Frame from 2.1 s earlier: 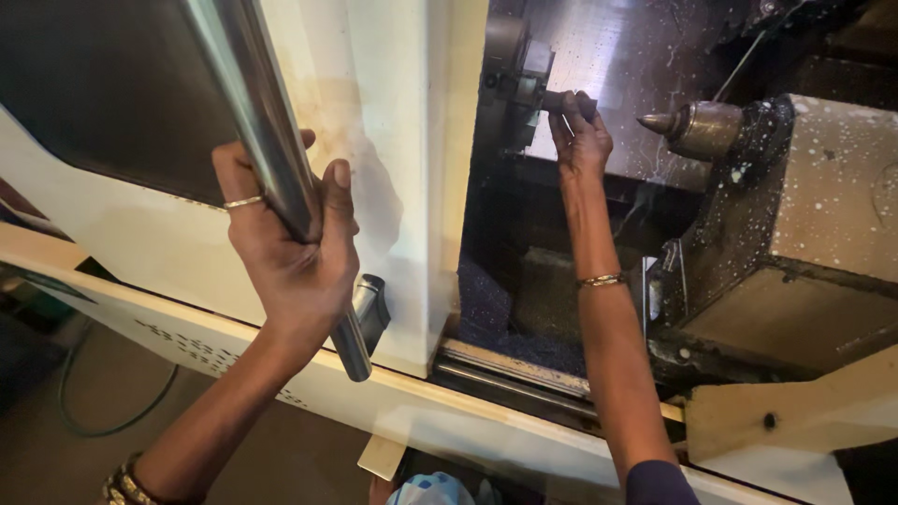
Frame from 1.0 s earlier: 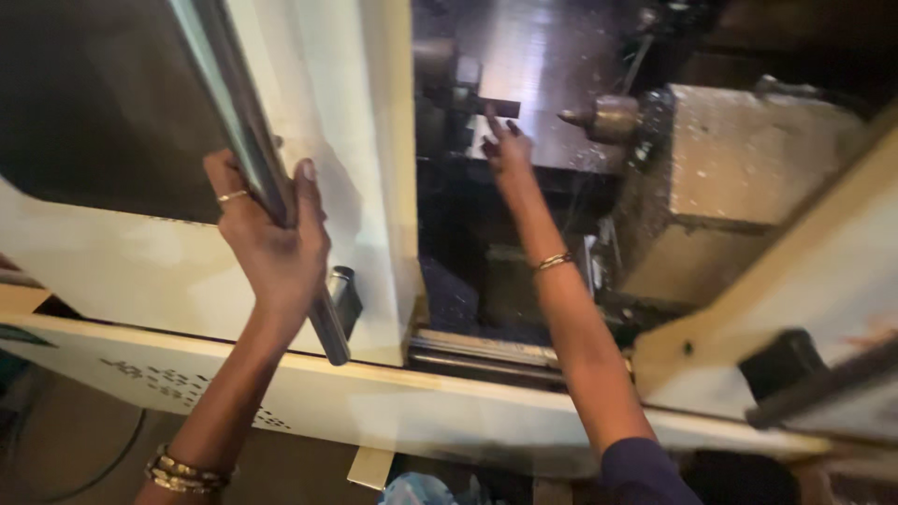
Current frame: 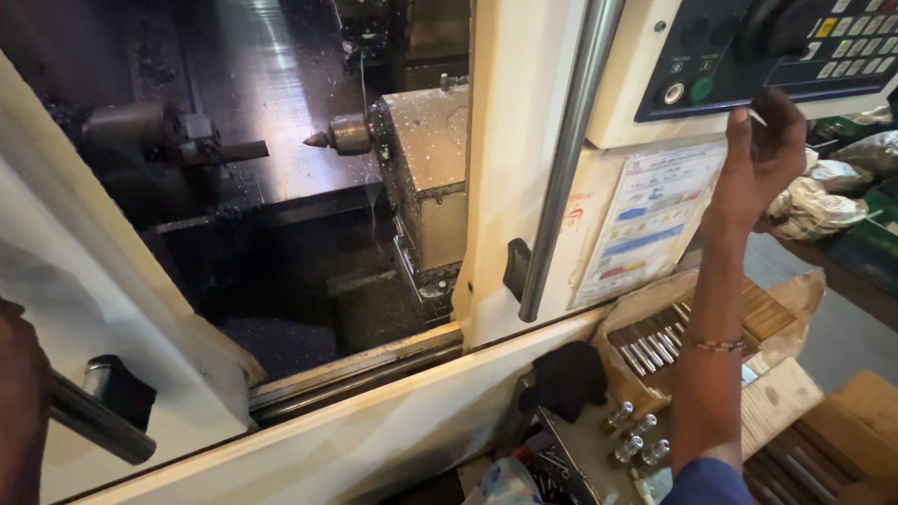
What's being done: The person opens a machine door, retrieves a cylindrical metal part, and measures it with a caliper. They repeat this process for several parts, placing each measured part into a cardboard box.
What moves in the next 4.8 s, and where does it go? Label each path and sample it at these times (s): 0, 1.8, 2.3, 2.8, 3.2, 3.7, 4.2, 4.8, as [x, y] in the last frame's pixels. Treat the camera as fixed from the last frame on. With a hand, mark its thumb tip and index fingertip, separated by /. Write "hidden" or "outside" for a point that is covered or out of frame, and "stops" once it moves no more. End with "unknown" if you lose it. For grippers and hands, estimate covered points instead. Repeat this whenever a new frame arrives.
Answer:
cream sliding machine door with window: [70, 337] [70, 337] [70, 337] outside [34, 266] [169, 229] [234, 204] [240, 214]
left hand: [6, 301]/[31, 319] outside outside [50, 221]/[76, 246] [243, 210]/[244, 222] [420, 191]/[407, 195] [495, 168]/[480, 171] [499, 178]/[483, 176]

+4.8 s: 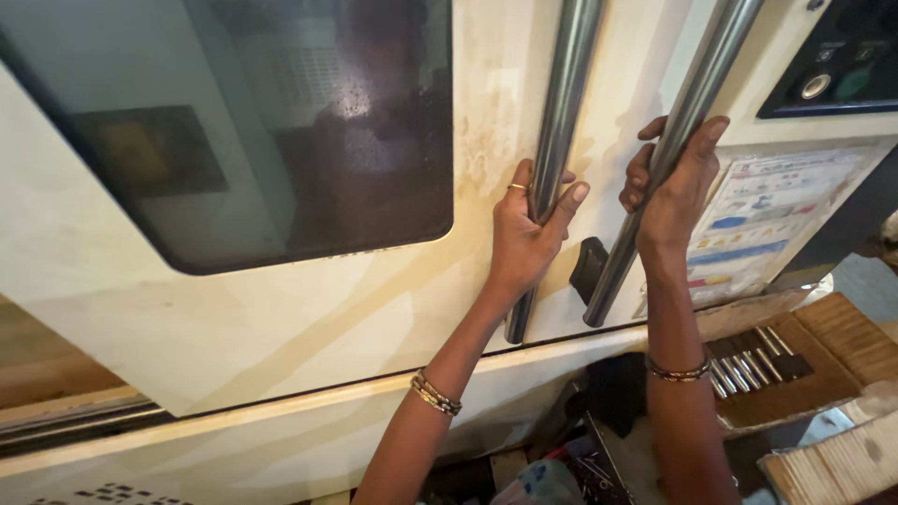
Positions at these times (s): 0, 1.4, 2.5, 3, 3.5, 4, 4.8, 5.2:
left hand: [586, 188]/[566, 183] [541, 256]/[530, 244] [534, 260]/[524, 255] [533, 262]/[520, 257] [524, 264]/[512, 255] [503, 267]/[489, 260] [503, 272]/[482, 258] [491, 282]/[471, 259]
right hand: [730, 126]/[649, 145] [683, 147]/[617, 164] [677, 147]/[613, 163] [674, 153]/[613, 166] [661, 154]/[604, 168] [626, 165]/[577, 178] [632, 155]/[575, 172] [553, 294]/[599, 271]

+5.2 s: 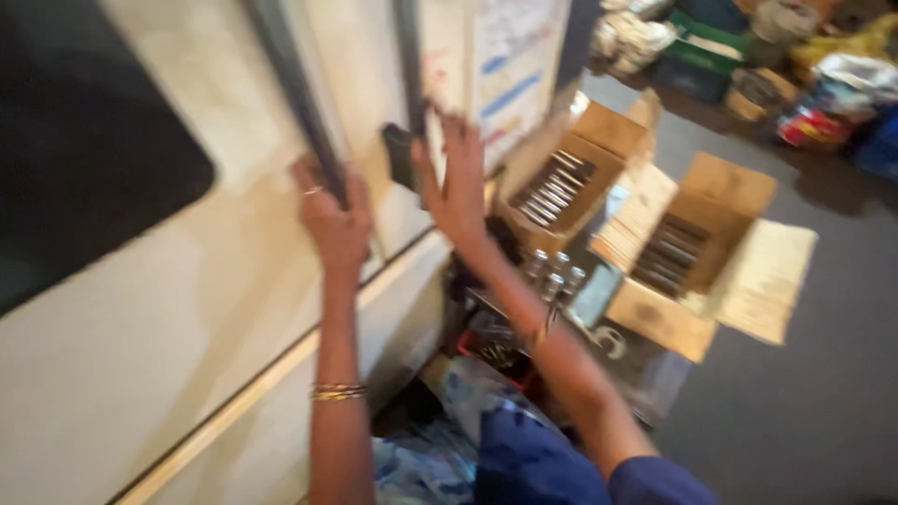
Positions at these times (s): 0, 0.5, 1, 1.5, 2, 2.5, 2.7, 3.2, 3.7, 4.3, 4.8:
silver micrometer: [600, 338] [629, 321] [623, 318] [623, 329] [681, 333] [676, 339] [674, 333] [670, 338] [666, 347] [653, 347] [656, 340]
shiny machined cylindrical metal part: [551, 288] [551, 288] [551, 288] [556, 294] [608, 359] [622, 391] stops
left hand: [351, 167]/[319, 155] [376, 189]/[330, 175] [557, 299]/[535, 277] [584, 274]/[574, 264] [639, 345]/[639, 324] [652, 377]/[652, 354] [652, 375]/[653, 350] [652, 379]/[653, 350] [648, 386]/[644, 358] stops
right hand: [413, 135]/[440, 95] [601, 320]/[607, 297] [606, 331]/[623, 332] [614, 343]/[610, 331] [702, 312]/[669, 302] [685, 313]/[648, 307] [683, 306]/[645, 301] [678, 310]/[650, 302] [669, 319]/[649, 316] [652, 322]/[635, 318] [658, 316]/[629, 303]

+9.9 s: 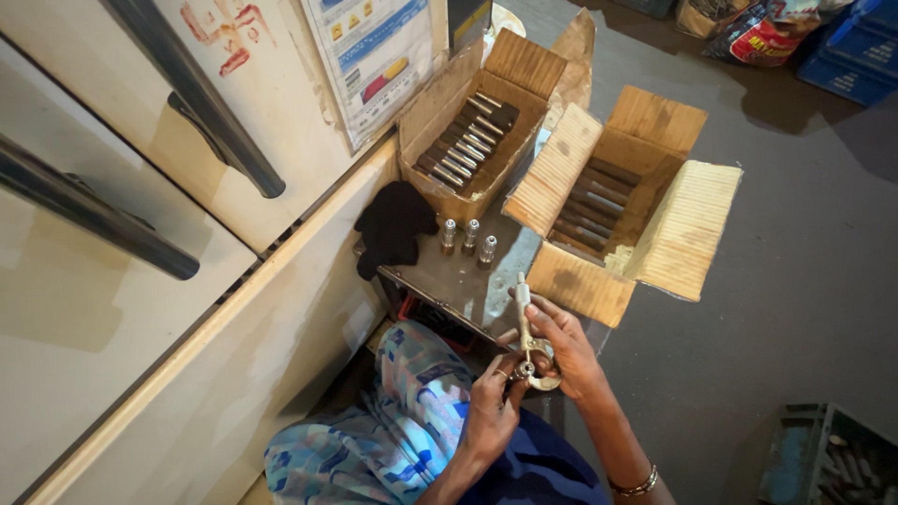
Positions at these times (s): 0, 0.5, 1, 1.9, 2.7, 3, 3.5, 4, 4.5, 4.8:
right hand: [533, 308]/[512, 296] [535, 306]/[512, 288] [525, 307]/[508, 292] [541, 305]/[512, 293] [544, 306]/[514, 293] [544, 303]/[511, 292] [529, 305]/[506, 295] [528, 310]/[509, 301] [559, 302]/[512, 298] [560, 299]/[511, 298]

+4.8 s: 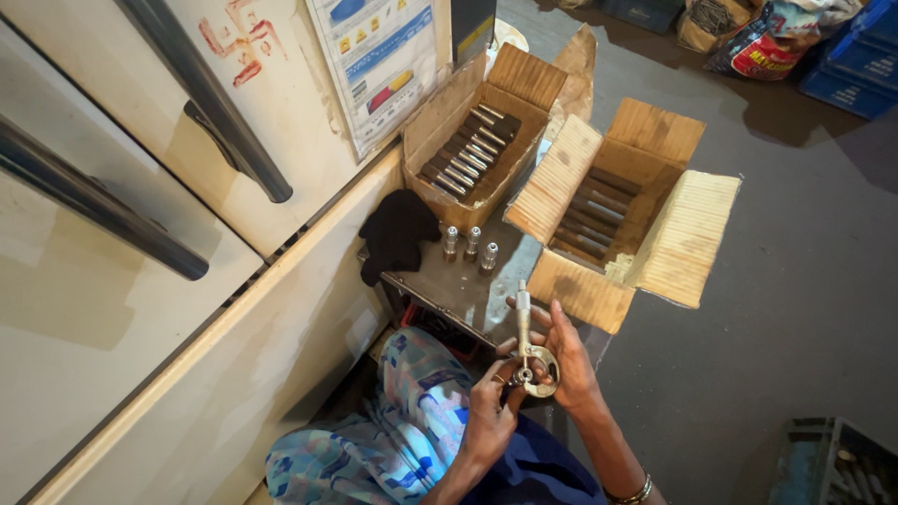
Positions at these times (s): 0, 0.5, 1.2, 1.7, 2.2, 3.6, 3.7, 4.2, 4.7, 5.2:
silver micrometer: [528, 345] [528, 345] [524, 342] [524, 343] [527, 343] [512, 315] [514, 308] [516, 295] stops
shiny machined cylindrical metal part: [521, 377] [522, 378] [517, 374] [519, 375] [521, 375] [462, 334] [461, 328] [482, 294] [490, 112] [472, 100]
left hand: [530, 386]/[533, 365] [528, 387]/[529, 358] [523, 380]/[522, 346] [523, 383]/[523, 350] [528, 385]/[529, 361] [476, 337]/[463, 314] [477, 334]/[463, 312] [485, 298]/[485, 285] [489, 258]/[468, 243] [491, 260]/[470, 236]
right hand: [559, 303]/[511, 302] [529, 311]/[509, 303] [527, 311]/[506, 300] [528, 312]/[506, 298] [553, 305]/[510, 300] [499, 309]/[508, 294] [504, 310]/[510, 295] [492, 313]/[493, 289] [487, 120]/[489, 113] [473, 101]/[470, 98]

